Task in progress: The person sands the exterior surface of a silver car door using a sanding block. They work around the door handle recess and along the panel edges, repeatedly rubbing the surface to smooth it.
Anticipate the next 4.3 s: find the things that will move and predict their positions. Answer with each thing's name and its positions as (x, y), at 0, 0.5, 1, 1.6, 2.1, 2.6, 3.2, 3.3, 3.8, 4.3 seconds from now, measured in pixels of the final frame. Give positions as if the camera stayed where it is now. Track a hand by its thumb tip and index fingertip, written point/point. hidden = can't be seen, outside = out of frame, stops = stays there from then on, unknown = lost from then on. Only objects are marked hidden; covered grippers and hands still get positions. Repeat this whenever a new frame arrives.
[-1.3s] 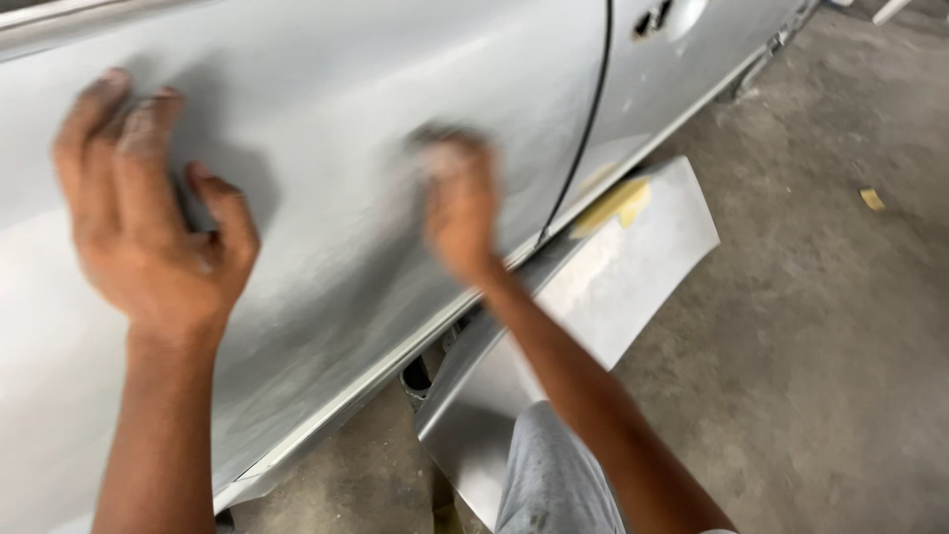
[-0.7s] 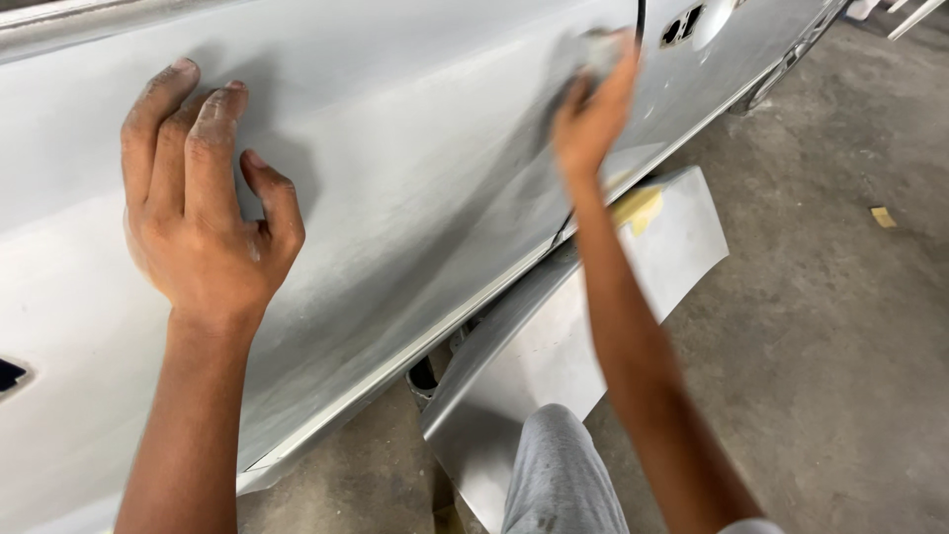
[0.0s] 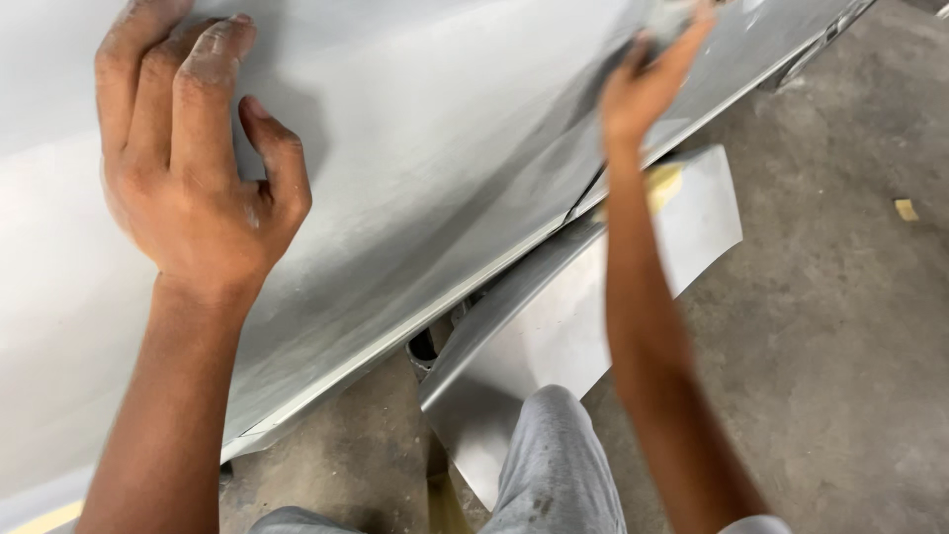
sanding block wrapped in gray sandpaper: (670, 18) (635, 50) (392, 205) (465, 142) (678, 25) (395, 291) (476, 306) (476, 306) (191, 232) (459, 39)
left hand: (207, 135)/(232, 64) (194, 142)/(220, 76) (188, 141)/(234, 75) (206, 134)/(236, 67) (230, 127)/(258, 51) (314, 266)/(323, 234) (483, 327)/(465, 313) (488, 327)/(468, 314) (204, 251)/(204, 223) (431, 84)/(459, 65)
right hand: (647, 26)/outside (624, 62)/(651, 31) (393, 212)/(384, 202) (446, 179)/(458, 154) (652, 33)/(716, 8) (385, 302)/(395, 266) (490, 323)/(477, 281) (489, 320)/(473, 282) (465, 324)/(461, 302) (460, 339)/(455, 317)

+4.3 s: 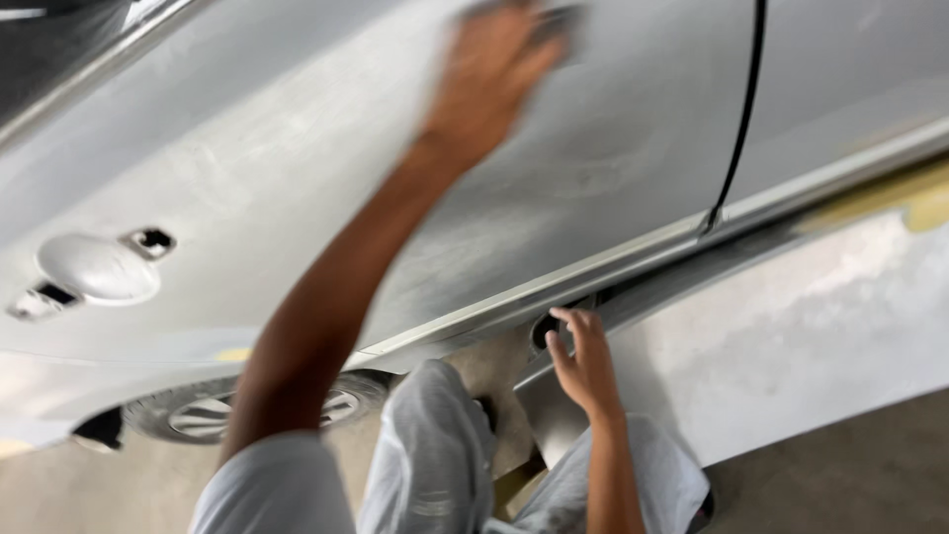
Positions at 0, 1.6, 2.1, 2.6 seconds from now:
sanding block wrapped in gray sandpaper: (537, 27) hidden (588, 63) (572, 125)
right hand: (548, 332)/(554, 309) (535, 350)/(542, 333) outside/(823, 519) unknown

